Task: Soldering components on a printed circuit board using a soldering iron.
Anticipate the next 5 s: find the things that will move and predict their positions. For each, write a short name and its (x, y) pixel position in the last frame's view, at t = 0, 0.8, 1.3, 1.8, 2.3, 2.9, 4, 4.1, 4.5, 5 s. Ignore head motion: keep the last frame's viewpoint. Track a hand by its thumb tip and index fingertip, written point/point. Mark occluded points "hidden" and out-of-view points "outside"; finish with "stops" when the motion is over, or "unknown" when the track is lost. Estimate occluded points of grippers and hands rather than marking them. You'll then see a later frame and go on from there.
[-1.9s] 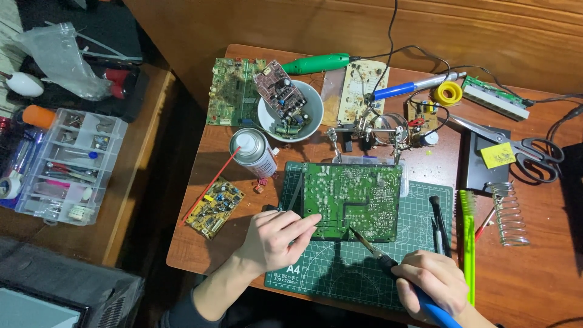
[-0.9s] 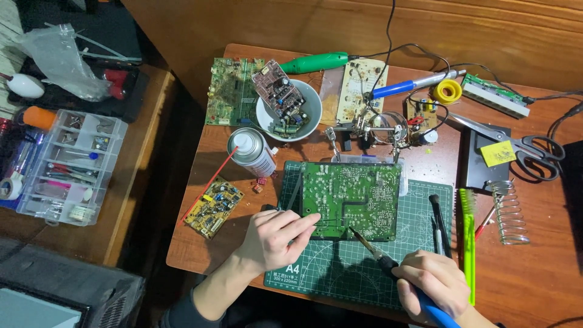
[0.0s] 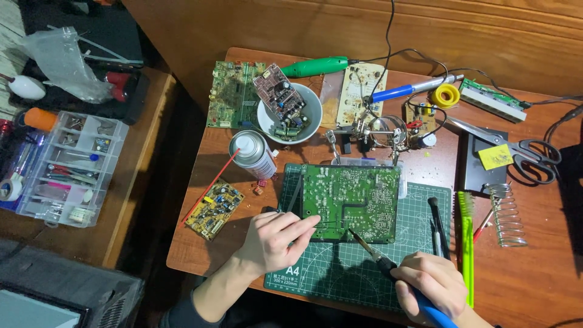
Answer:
left hand: (312, 225)/(318, 218) (312, 225)/(318, 218) (312, 225)/(318, 218) (311, 225)/(317, 218) (312, 225)/(317, 218) (311, 225)/(317, 218) (311, 225)/(317, 218) (311, 225)/(317, 218) (310, 226)/(316, 218) (339, 211)/(346, 203)

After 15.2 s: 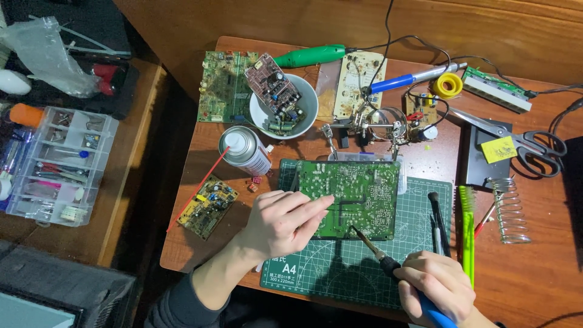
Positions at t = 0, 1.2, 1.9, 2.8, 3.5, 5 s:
blue-handled soldering iron with black collar: (396, 272) (398, 269) (397, 271) (397, 273) (402, 274) (476, 287)
left hand: (324, 208)/(331, 200) (325, 209)/(331, 199) (325, 209)/(331, 199) (323, 209)/(330, 199) (324, 209)/(331, 199) (345, 239)/(355, 237)
right hand: (401, 276)/(395, 275) (403, 274)/(397, 272) (401, 274)/(395, 273) (400, 280)/(396, 277) (408, 279)/(404, 280) (522, 312)/(492, 295)

